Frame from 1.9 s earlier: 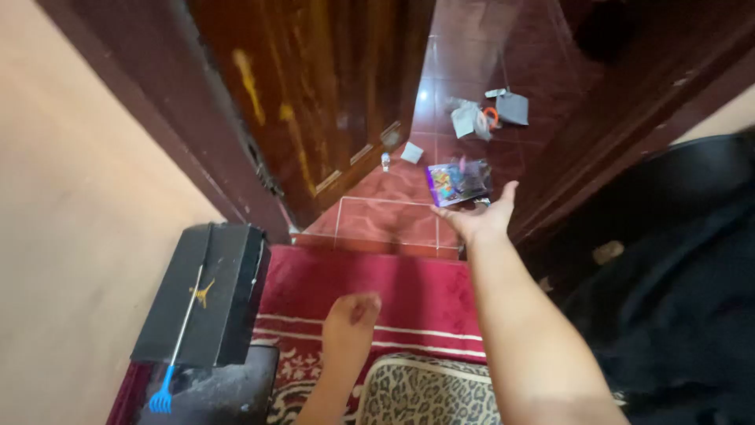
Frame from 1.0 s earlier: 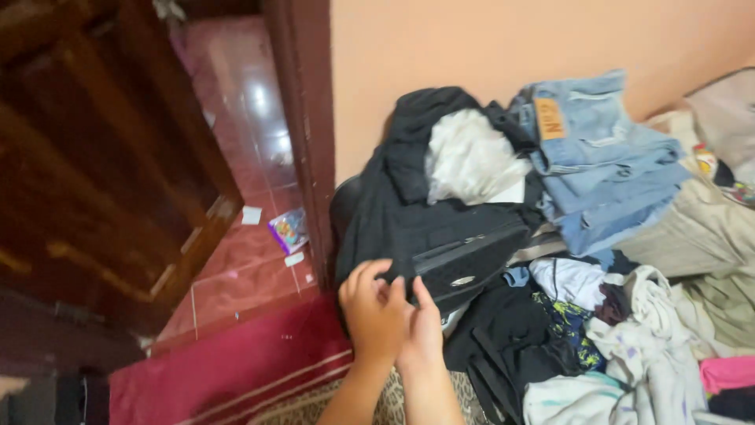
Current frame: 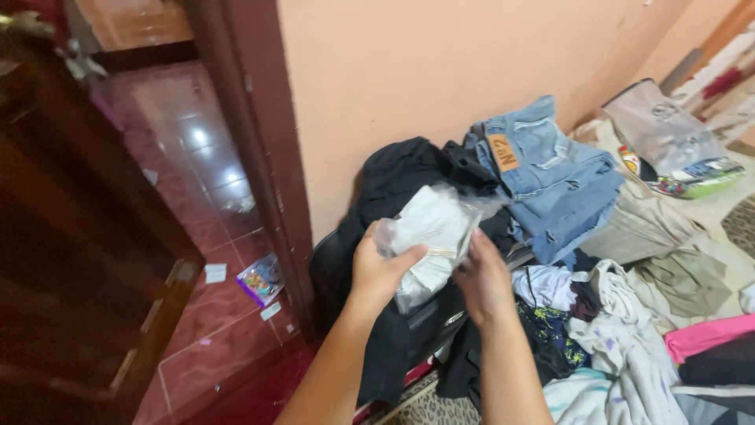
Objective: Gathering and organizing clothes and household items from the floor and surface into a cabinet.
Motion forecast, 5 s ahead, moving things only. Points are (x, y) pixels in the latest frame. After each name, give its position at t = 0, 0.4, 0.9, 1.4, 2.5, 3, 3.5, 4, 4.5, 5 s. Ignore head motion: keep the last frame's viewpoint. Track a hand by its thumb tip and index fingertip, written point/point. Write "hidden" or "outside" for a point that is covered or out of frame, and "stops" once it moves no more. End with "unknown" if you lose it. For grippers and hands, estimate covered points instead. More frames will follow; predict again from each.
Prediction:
clear plastic bag of white papers: (429, 241) (296, 293) (182, 347) (226, 255) (226, 255) hidden hidden hidden hidden hidden
frosted zip bag with warning label: (661, 130) (661, 130) (661, 130) (661, 130) (661, 130) (661, 130) (661, 130) (661, 130) (671, 121) (674, 94)
left hand: (424, 249)/(403, 229) (284, 335)/(280, 295) (158, 359)/(162, 343) (131, 248)/(128, 265) outside outside (698, 95)/(684, 108) (656, 116)/(647, 123) (653, 114)/(637, 130) (651, 95)/(634, 93)
right hand: (481, 237)/(474, 229) (316, 294)/(332, 259) (183, 338)/(184, 330) (181, 213)/(202, 223) outside outside outside outside/(740, 139) (686, 144)/(718, 150) (672, 182)/(660, 182)

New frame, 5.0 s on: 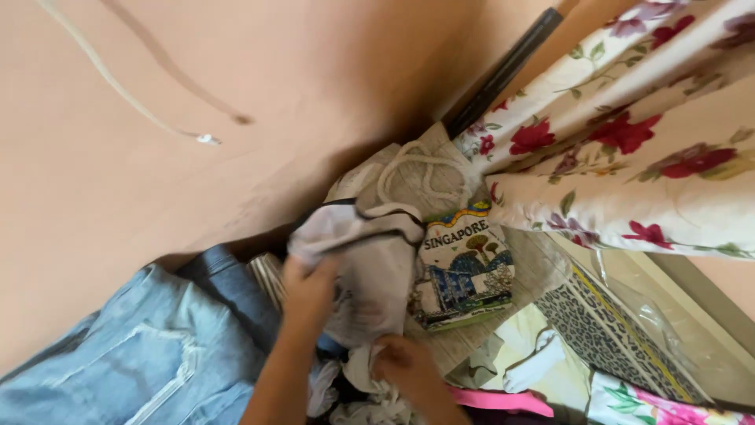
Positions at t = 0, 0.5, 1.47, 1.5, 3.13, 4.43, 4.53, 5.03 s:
frosted zip bag with warning label: (360, 272) (296, 250) (314, 299) stops
Singapore tote bag with rope handles: (462, 267) (461, 258) (485, 331) (488, 333) outside hidden hidden hidden
left hand: (339, 254)/(333, 227) (305, 294)/(266, 272) (429, 365)/(434, 335) (428, 367)/(436, 338) outside unknown
right hand: (379, 364)/(375, 349) (396, 277)/(405, 230) (479, 344)/(475, 334) (486, 342)/(481, 335) unknown

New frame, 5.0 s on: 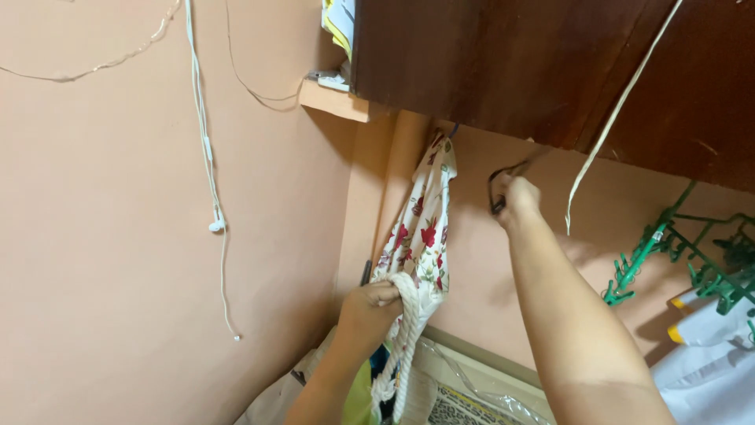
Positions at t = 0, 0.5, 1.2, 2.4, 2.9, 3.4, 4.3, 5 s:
frosted zip bag with warning label: (278, 399) (278, 399) (278, 399) (278, 399) (278, 399) (278, 399) outside (268, 401)
Singapore tote bag with rope handles: (380, 378) (399, 388) (469, 394) (445, 206) (425, 265) stops
black clothes hanger: (505, 187) (521, 201) (547, 338) (457, 197) (444, 185) hidden hidden hidden
cream garment with red flowers: (419, 224) (419, 224) (419, 224) (407, 255) (386, 258) (391, 248) stops
left hand: (404, 302)/(413, 293) (430, 298)/(434, 290) (536, 287)/(522, 274) (425, 236)/(410, 210) (374, 218)/(372, 210) (344, 365)/(341, 336) outside outside/(199, 397)
right hand: (501, 175)/(501, 177) (555, 216)/(548, 202) (579, 370)/(564, 362) (465, 177)/(459, 177) (424, 197)/(424, 190) (430, 325)/(429, 330) outside/(308, 424) (333, 362)/(326, 332)

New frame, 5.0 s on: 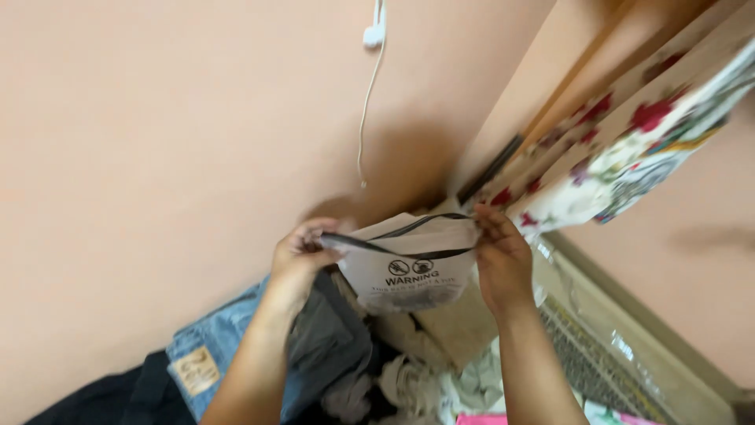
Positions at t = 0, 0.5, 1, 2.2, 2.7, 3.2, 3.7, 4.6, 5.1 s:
frosted zip bag with warning label: (407, 264) (475, 265) (454, 237) outside hidden outside outside hidden hidden
left hand: (334, 257)/(337, 228) (409, 208)/(390, 156) (440, 180)/(442, 154) outside outside outside outside (517, 392)/(515, 349) outside
right hand: (477, 245)/(479, 210) (530, 188)/(524, 171) (512, 168)/(531, 147) outside outside outside outside outside outside

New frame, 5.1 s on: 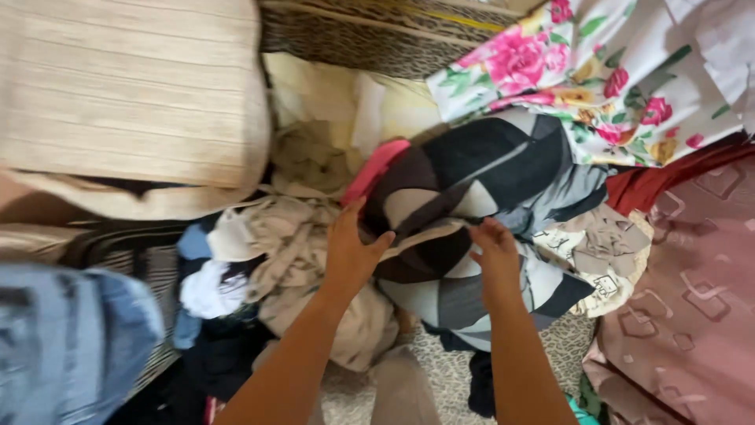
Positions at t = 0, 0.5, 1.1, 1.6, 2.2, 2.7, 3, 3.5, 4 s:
black and grey geometric pillow: (472, 171) (495, 174) (489, 252) (544, 370) outside (560, 407) stops
black and grey geometric pillow: (484, 281) (489, 284) (494, 352) outside outside outside outside hidden hidden
white patterned blanket bundle: (324, 301) (324, 301) (324, 301) (324, 301) (324, 301) (324, 301) (324, 301) (330, 293) (337, 311)
left hand: (390, 233)/(360, 195) (447, 222)/(425, 170) (497, 353)/(495, 331) outside outside outside outside/(373, 390) (310, 351)/(278, 328) (314, 330)/(284, 321)
right hand: (477, 232)/(487, 221) (445, 260)/(470, 226) outside/(543, 410) outside outside outside outside (347, 324)/(390, 302) (397, 358)/(398, 338)

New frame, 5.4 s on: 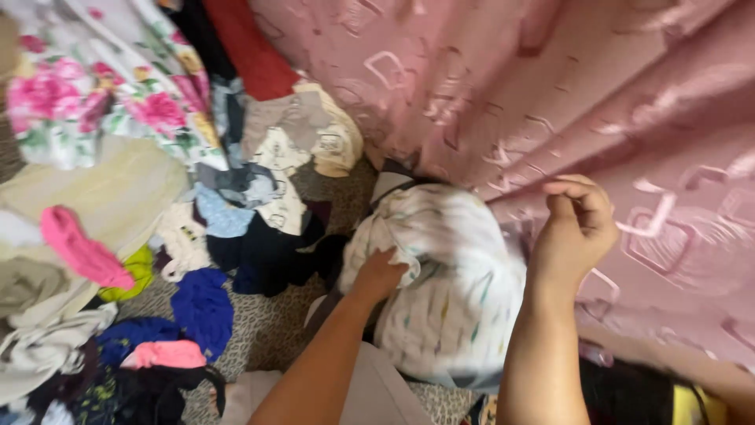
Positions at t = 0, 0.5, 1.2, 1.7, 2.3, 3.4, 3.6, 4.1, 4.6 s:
white patterned blanket bundle: (439, 277) (343, 279) hidden hidden hidden hidden hidden hidden hidden
black belt: (215, 384) (215, 384) (215, 384) (238, 405) outside outside outside outside outside
left hand: (404, 264)/(394, 248) (207, 315)/(194, 308) outside outside outside outside outside outside outside
right hand: (552, 192)/(548, 191) (243, 247)/(236, 241) (215, 412)/(200, 396) (241, 412)/(227, 398) outside outside outside outside outside

